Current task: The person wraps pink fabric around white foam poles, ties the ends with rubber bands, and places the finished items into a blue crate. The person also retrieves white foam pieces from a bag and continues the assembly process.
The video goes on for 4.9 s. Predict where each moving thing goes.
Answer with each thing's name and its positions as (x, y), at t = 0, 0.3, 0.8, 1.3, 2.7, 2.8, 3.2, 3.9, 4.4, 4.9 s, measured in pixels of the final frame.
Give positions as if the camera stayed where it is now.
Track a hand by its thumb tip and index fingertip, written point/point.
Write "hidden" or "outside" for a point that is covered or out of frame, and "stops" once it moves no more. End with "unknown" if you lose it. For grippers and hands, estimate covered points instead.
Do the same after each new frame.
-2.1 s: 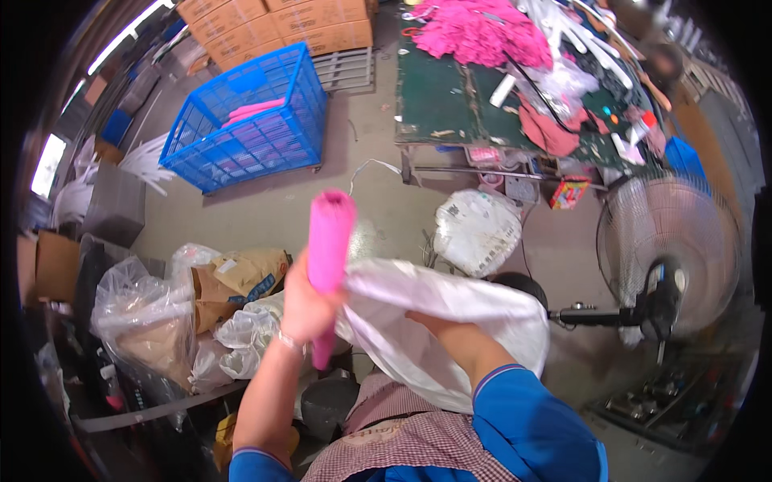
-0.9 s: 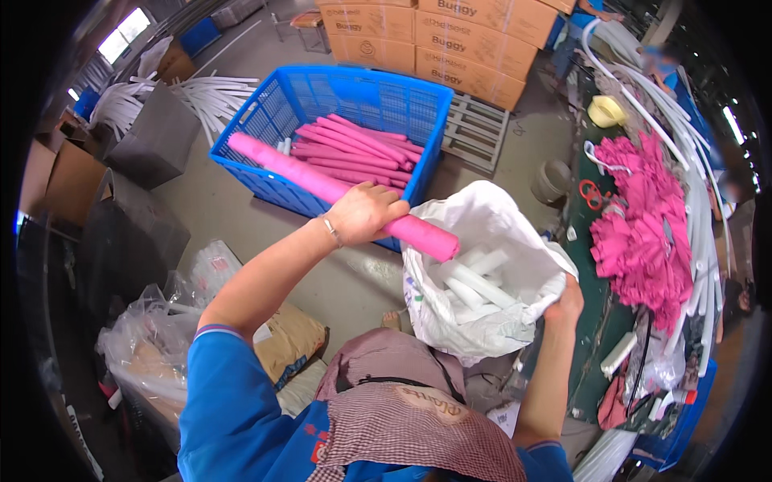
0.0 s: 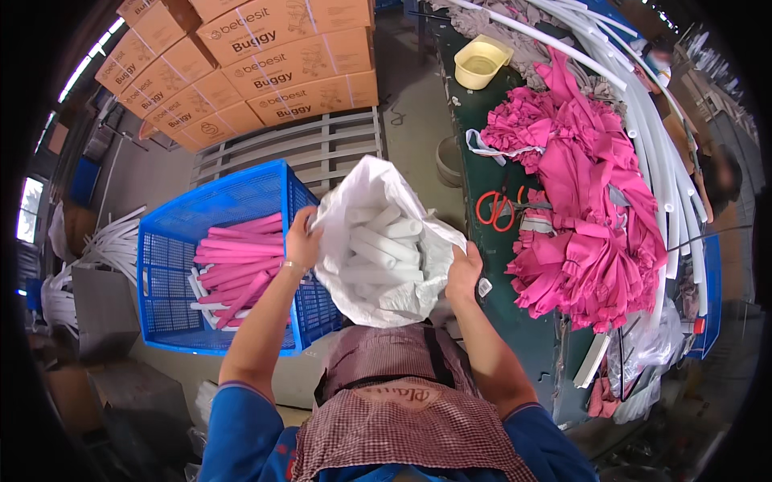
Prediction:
white woven bag of foam pieces: (384, 247) (395, 187) (397, 140) (377, 129) (400, 119) (399, 99) (397, 120) (412, 87) stops
left hand: (317, 232)/(313, 213) (331, 165)/(327, 146) (352, 132)/(352, 114) (333, 134)/(330, 113) (358, 140)/(362, 141) (353, 119)/(360, 119) (344, 143)/(345, 141) (451, 83)/(454, 73) (540, 97)/(543, 94) (575, 150)/(583, 146)
right hand: (454, 246)/(452, 242) (463, 198)/(464, 196) (448, 152)/(453, 156) (412, 148)/(423, 147) (427, 132)/(439, 136) (438, 121)/(442, 120) (422, 144)/(433, 151) (442, 154)/(448, 157) (524, 187)/(528, 188) (651, 201)/(669, 201)

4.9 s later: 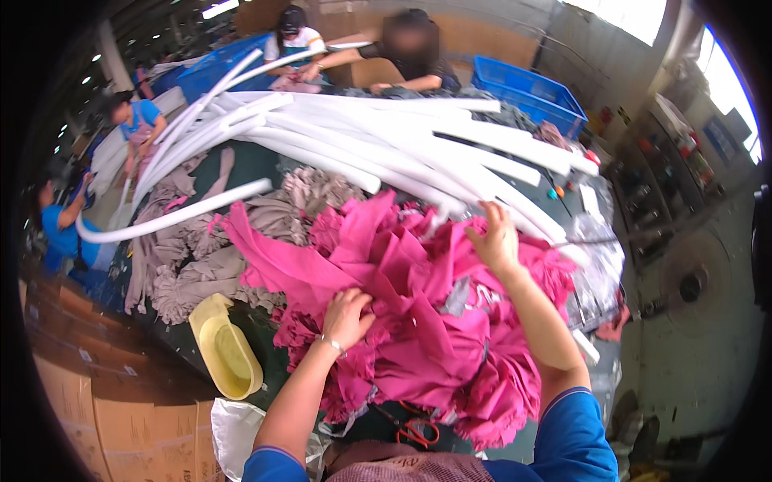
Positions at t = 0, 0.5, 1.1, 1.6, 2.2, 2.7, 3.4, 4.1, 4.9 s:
long white foam pole: hidden (354, 157) (388, 293) (452, 365) outside (553, 327) (437, 305) (470, 280) (506, 283)
long white foam pole: hidden (309, 141) (287, 217) (308, 212) stops
pink fabric sleeve: hidden hidden hidden hidden hidden (299, 281) (292, 331) (279, 336) (279, 346)
left hand: (372, 316)/(369, 298) (340, 334)/(338, 324) (377, 288)/(393, 284) (473, 410)/(481, 403) (457, 463)/(462, 454) (365, 300)/(361, 295) (328, 411)/(329, 393) (312, 409)/(305, 415) (322, 412)/(312, 406)
right hand: (471, 231)/(485, 202) (420, 233)/(430, 181) outside/(526, 470) (584, 452)/(595, 434) outside/(495, 421) (476, 369)/(453, 379) (333, 371)/(333, 347) (315, 399)/(324, 394) (336, 412)/(335, 393)

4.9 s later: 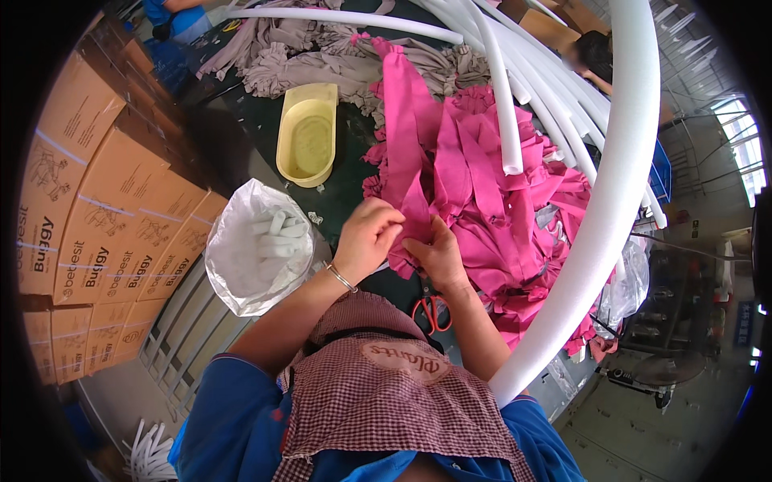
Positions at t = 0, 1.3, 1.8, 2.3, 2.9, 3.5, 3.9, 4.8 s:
long white foam pole: (615, 211) (596, 209) (591, 209) (584, 204) (587, 200) (578, 183) (574, 179) (558, 174)
pink fabric sleeve: (404, 145) (406, 140) (406, 137) (400, 141) (394, 137) (386, 133) (379, 131) (365, 149)
left hand: (397, 227)/(396, 215) (394, 232)/(397, 226) (390, 226)/(388, 209) (395, 234)/(390, 219) (398, 225)/(398, 213) (413, 242)/(416, 214) (408, 236)/(410, 223) (401, 224)/(395, 219)
right hand: (406, 238)/(412, 221) (415, 238)/(409, 235) (412, 227)/(408, 228) (408, 231)/(418, 236) (421, 227)/(425, 224) (426, 236)/(424, 227) (416, 237)/(415, 232) (409, 236)/(412, 240)

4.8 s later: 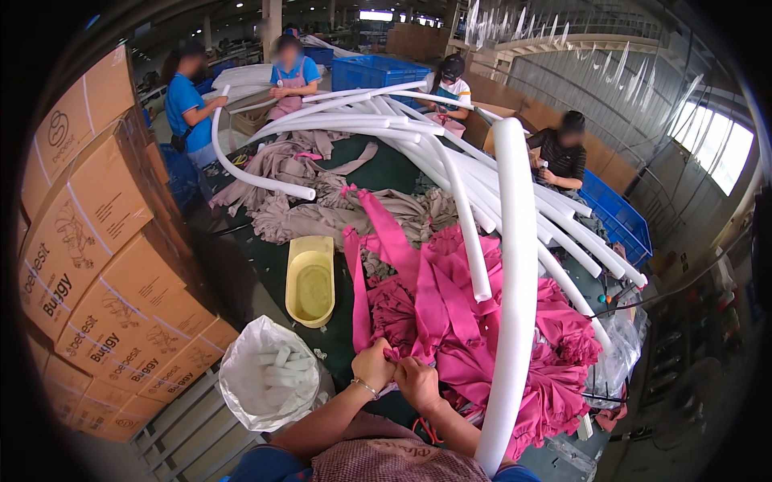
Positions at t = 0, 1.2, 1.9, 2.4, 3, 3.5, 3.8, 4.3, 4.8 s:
long white foam pole: (520, 289) (518, 280) (504, 277) (496, 276) (530, 285) (444, 399) (465, 432) (459, 440) (459, 429)
pink fabric sleeve: (359, 295) (355, 301) (353, 299) (354, 298) (348, 302) (349, 292) (348, 295) (357, 314) (356, 319)
left hand: (395, 355)/(389, 351) (399, 368)/(403, 355) (388, 359)/(389, 348) (393, 358)/(393, 339) (386, 346)/(385, 342) (383, 338)/(381, 337) (373, 339)/(376, 338) (400, 366)/(403, 362) (390, 374)/(402, 363)
right hand: (402, 364)/(404, 367) (406, 362)/(407, 357) (395, 360)/(393, 357) (403, 359)/(406, 355) (434, 343)/(427, 326) (447, 427)/(449, 379) (470, 458)/(468, 414) (417, 412)/(425, 378) (420, 384)/(409, 375)

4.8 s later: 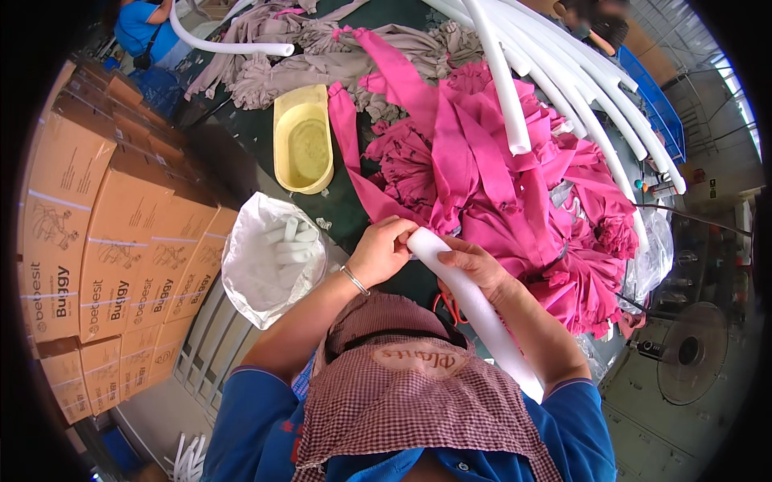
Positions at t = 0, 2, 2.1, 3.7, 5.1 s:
long white foam pole: (485, 319) (444, 303) (450, 300) (448, 211) (457, 251)
pink fabric sleeve: (357, 178) (354, 159) (357, 158) (385, 94) (384, 150)
left hand: (404, 245)/(418, 232) (405, 186)/(406, 191) (420, 195)/(420, 199) (341, 127)/(341, 142) (432, 154)/(435, 164)
right hand: (440, 260)/(427, 245) (411, 277)/(425, 260) (415, 263)/(428, 244) (424, 172)/(440, 179) (443, 245)/(450, 245)

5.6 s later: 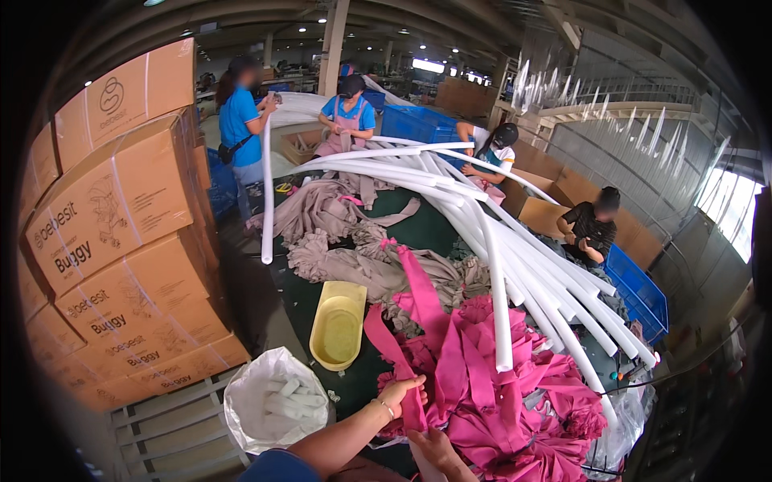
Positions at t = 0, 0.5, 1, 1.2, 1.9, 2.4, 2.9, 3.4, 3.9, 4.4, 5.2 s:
long white foam pole: (426, 458) (431, 461) (430, 467) (433, 468) (440, 475) (433, 459) (436, 458) (447, 474) outside outside outside
pink fabric sleeve: (396, 359) (402, 368) (395, 376) (396, 388) (405, 376) (418, 378) (417, 379) (440, 403) (437, 442) (432, 442) (398, 432)
left hand: (425, 381)/(425, 387) (424, 385)/(425, 387) (416, 387)/(416, 386) (408, 381)/(410, 379) (413, 375)/(418, 366) (428, 373)/(431, 377) (431, 368)/(429, 368) (456, 404)/(461, 387) (463, 431)/(463, 415) (452, 436)/(453, 421) (394, 366)/(391, 369)
right hand: (409, 431)/(421, 428) (409, 425)/(421, 425) (401, 422)/(414, 416) (407, 428)/(418, 424) (408, 425)/(428, 412) (406, 419)/(407, 418) (416, 461)/(417, 458) (435, 424)/(443, 402) (438, 440)/(443, 409) (438, 439)/(435, 414) outside

